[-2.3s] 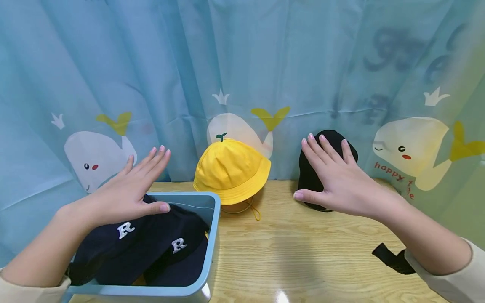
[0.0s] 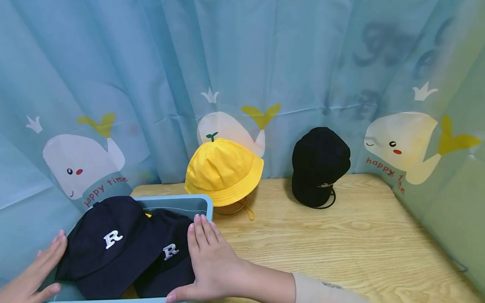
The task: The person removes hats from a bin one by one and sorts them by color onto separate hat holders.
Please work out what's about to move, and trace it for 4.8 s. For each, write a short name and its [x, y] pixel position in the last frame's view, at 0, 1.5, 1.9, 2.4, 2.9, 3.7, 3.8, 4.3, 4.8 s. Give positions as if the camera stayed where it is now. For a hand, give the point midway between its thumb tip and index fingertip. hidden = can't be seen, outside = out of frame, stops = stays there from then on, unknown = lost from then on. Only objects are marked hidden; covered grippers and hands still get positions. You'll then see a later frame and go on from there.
light blue plastic bin: [127, 257] [152, 259] [169, 256] [189, 253] [204, 251] [231, 247] [234, 247] [247, 245] [258, 243]
navy baseball cap with white R: [112, 246] [132, 250] [147, 246] [164, 243] [175, 239] [199, 237] [202, 235] [214, 233] [225, 231]
navy baseball cap with white R: [170, 254] [193, 256] [205, 254] [220, 252] [230, 251] [251, 246] [253, 245] [264, 244] [275, 242]
left hand: [68, 255] [92, 260] [109, 258] [129, 254] [142, 255] [168, 252] [172, 251] [184, 246] [194, 243]
right hand: [176, 260] [209, 262] [224, 263] [244, 260] [258, 258] [284, 250] [287, 250] [297, 248] [309, 248]

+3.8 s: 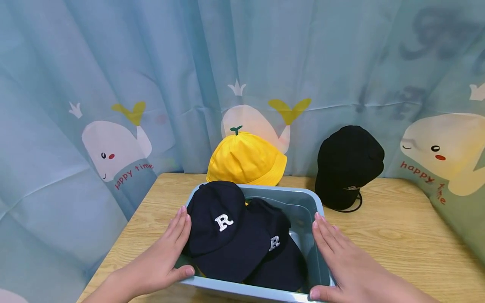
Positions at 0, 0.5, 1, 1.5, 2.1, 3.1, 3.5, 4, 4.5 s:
light blue plastic bin: [255, 245] [268, 244] [279, 243] [293, 245] [312, 246] [315, 241] stops
navy baseball cap with white R: [224, 230] [235, 229] [246, 227] [258, 230] [274, 230] stops
navy baseball cap with white R: [274, 245] [285, 245] [295, 245] [308, 245] [331, 249] [334, 243] stops
left hand: [194, 241] [206, 238] [215, 236] [232, 241] [251, 244] unknown
right hand: [309, 253] [319, 252] [332, 253] [350, 252] [372, 256] [353, 213] [316, 192] [278, 181] [259, 185]

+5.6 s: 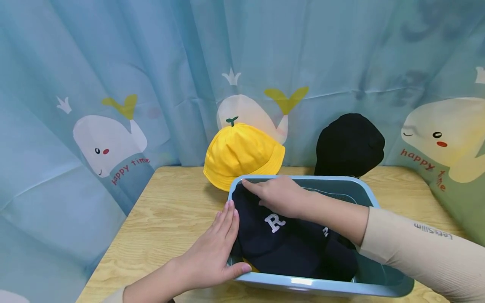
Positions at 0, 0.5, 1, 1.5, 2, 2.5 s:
navy baseball cap with white R: [276, 228] [287, 237] [297, 224] [312, 199] [329, 171] [338, 151]
left hand: [244, 239] [244, 237] [245, 236] [245, 237] [262, 232] [292, 207]
right hand: [251, 194] [261, 216] [272, 215] [292, 180] [317, 135] [333, 104]

